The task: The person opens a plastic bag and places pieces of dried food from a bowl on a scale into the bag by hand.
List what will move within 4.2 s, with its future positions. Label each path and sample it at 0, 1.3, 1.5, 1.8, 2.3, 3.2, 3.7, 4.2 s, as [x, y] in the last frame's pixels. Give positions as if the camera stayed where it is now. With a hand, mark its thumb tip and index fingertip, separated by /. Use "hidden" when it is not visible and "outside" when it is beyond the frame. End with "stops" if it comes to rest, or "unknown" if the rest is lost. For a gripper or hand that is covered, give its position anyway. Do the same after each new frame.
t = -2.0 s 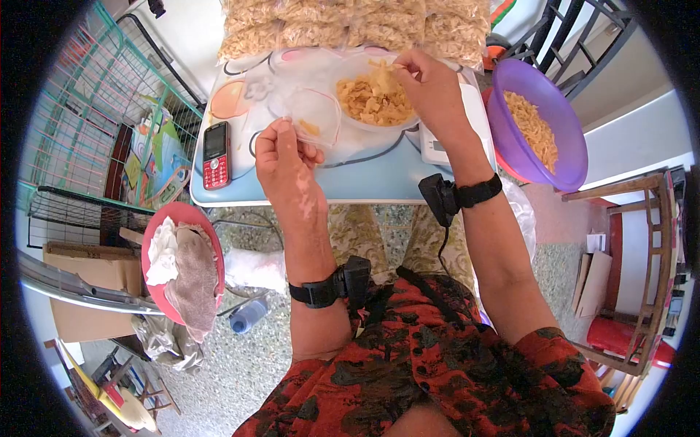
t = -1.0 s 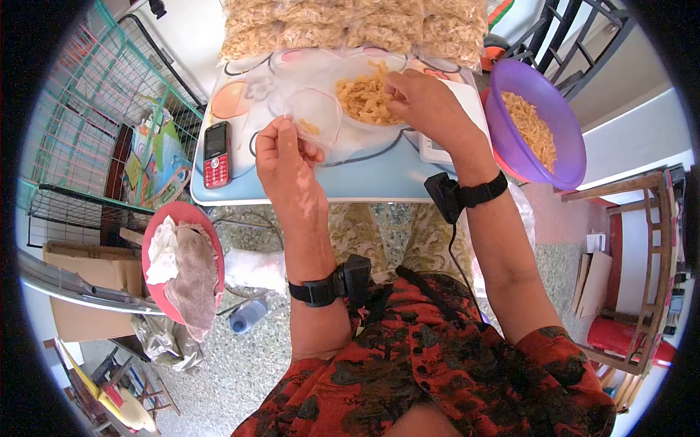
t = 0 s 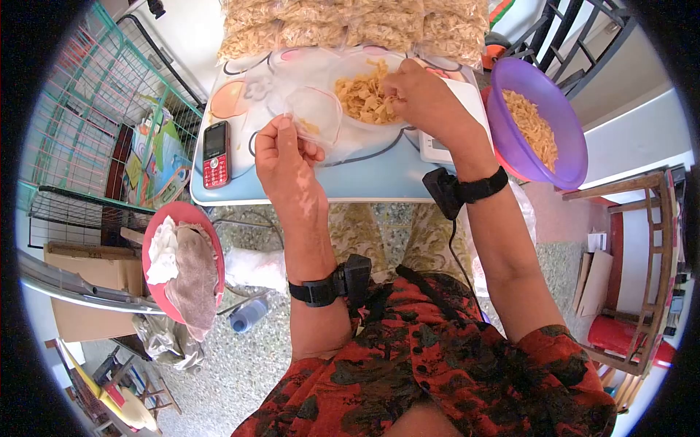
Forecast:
clear plastic zip bag: [314, 116] [321, 116] [320, 122] [317, 127] [316, 138] [309, 136] [331, 117] [333, 113]
handful of dried yellow food strips: [385, 92] [384, 63] [333, 94] [316, 117] hidden hidden hidden hidden
left hand: [284, 119]/[289, 118] [292, 119]/[298, 118] [292, 118]/[299, 118] [288, 121]/[295, 120] [291, 115]/[298, 117] [273, 122]/[281, 124] [297, 115]/[300, 114] [301, 114]/[303, 115]
right hand: [398, 98]/[393, 90] [386, 64]/[377, 58] [336, 101]/[330, 90] [329, 115]/[326, 100] [321, 120]/[327, 118] [326, 144]/[315, 125] [392, 88]/[393, 73] [396, 72]/[395, 65]

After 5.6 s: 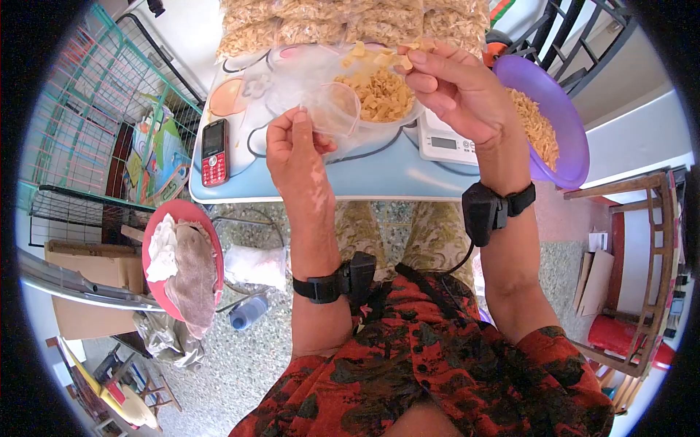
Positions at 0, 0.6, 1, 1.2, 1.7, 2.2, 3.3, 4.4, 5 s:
clear plastic zip bag: [331, 111] [329, 120] [319, 128] [310, 124] [303, 131] [291, 118] [304, 112] [310, 112] [313, 122]
handful of dried yellow food strips: [405, 57] [328, 112] [317, 113] [309, 114] [301, 117] hidden hidden hidden hidden
handful of dried yellow food strips: hidden hidden hidden hidden hidden hidden [374, 83] [390, 61] [311, 113]
left hand: [301, 110]/[304, 111] [299, 113]/[302, 113] [298, 114]/[302, 114] [288, 115]/[293, 117] [283, 116]/[288, 117] [263, 121]/[265, 123] [279, 118]/[284, 119] [285, 113]/[290, 113] [289, 114]/[293, 115]
right hand: [424, 54]/[404, 52] [347, 112]/[350, 110] [330, 114]/[333, 107] [331, 110]/[330, 104] [323, 129]/[324, 125] [391, 94]/[393, 80] [383, 85]/[381, 71] [406, 57]/[396, 54] [324, 111]/[316, 100]

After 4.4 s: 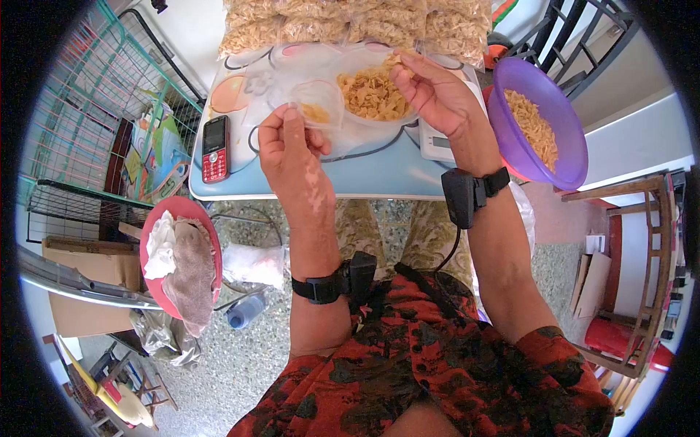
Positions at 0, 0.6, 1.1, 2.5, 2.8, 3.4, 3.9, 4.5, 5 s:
clear plastic zip bag: [315, 108] [317, 118] [306, 127] [315, 114] [318, 112] [330, 111] [332, 119] [340, 119] [340, 118]
handful of dried yellow food strips: [394, 60] [315, 110] [301, 116] hidden hidden hidden hidden hidden hidden
left hand: [290, 109]/[295, 109] [293, 110]/[297, 112] [283, 116]/[289, 117] [287, 110]/[292, 113] [289, 110]/[293, 111] [299, 113]/[302, 113] [306, 123]/[305, 116] [318, 123]/[316, 114] [318, 123]/[315, 113]
right hand: [410, 57]/[400, 54] [328, 108]/[320, 97] [314, 117]/[314, 113] [405, 90]/[398, 83] [401, 67]/[403, 65] [398, 70]/[397, 65] [406, 84]/[403, 65] [369, 101]/[387, 88] [386, 79]/[393, 72]

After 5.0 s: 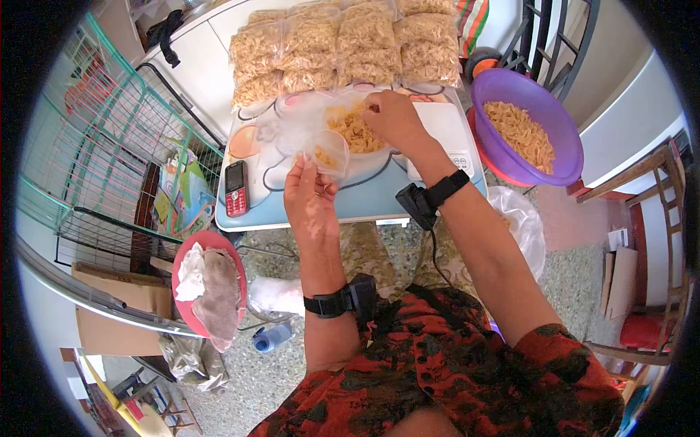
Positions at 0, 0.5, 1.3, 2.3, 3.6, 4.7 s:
left hand: [308, 160]/[307, 153] [305, 159]/[308, 153] [305, 164]/[311, 166] [319, 162]/[320, 161] [305, 159]/[308, 158] [310, 159]/[315, 159]
right hand: [364, 117]/[371, 109] [364, 130]/[366, 114] [344, 132]/[340, 124] [363, 123]/[361, 111] [369, 134]/[358, 116] [375, 105]/[375, 109]

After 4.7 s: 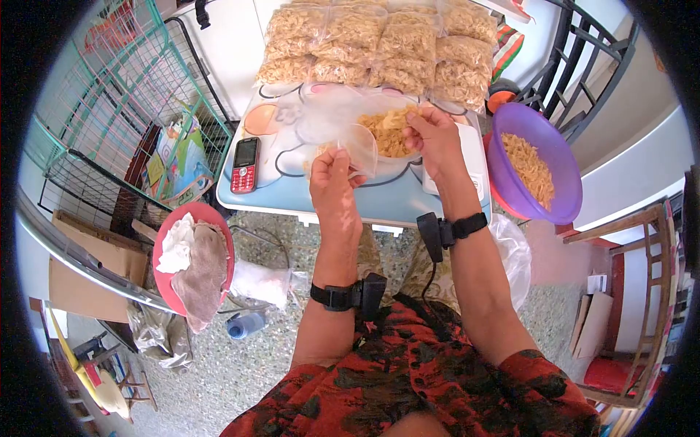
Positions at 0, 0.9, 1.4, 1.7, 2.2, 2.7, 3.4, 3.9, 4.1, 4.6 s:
clear plastic zip bag: [353, 150] [357, 148] [358, 147] [359, 147] [353, 138] [353, 134] [342, 150] [340, 158] [337, 155] [328, 156]
handful of dried yellow food strips: [402, 117] [405, 122] [404, 118] [406, 122] [410, 114] [411, 110] [340, 139] hidden hidden hidden
left hand: [340, 150]/[343, 151] [341, 149]/[344, 148] [343, 149]/[346, 151] [343, 147]/[346, 148] [336, 130]/[335, 131] [336, 123]/[337, 123] [329, 126]/[331, 128] [324, 124]/[328, 126] [321, 127]/[323, 128] [312, 124]/[314, 126]
right hand: [411, 112]/[409, 117] [423, 124]/[416, 113] [419, 121]/[416, 112] [420, 119]/[413, 112] [420, 116]/[415, 112] [419, 108]/[413, 106] [345, 132]/[350, 131] [340, 144]/[339, 143] [339, 139]/[337, 136] [342, 153]/[339, 154]

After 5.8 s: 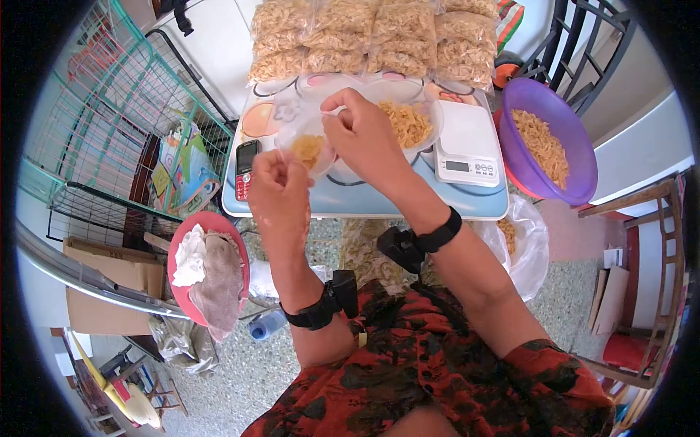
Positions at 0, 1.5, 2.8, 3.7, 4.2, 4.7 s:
clear plastic zip bag: [306, 147] [319, 159] [312, 143] [328, 146] [365, 138] [362, 137]
left hand: [296, 150]/[294, 160] [292, 128]/[299, 126] [285, 117]/[287, 107] [305, 118]/[305, 123] [335, 117]/[334, 127] [338, 122]/[338, 131]
right hand: [328, 121]/[329, 116] [340, 185]/[340, 172] [336, 170]/[329, 154] [355, 174]/[346, 150] [403, 154]/[398, 134] [452, 135]/[454, 121]

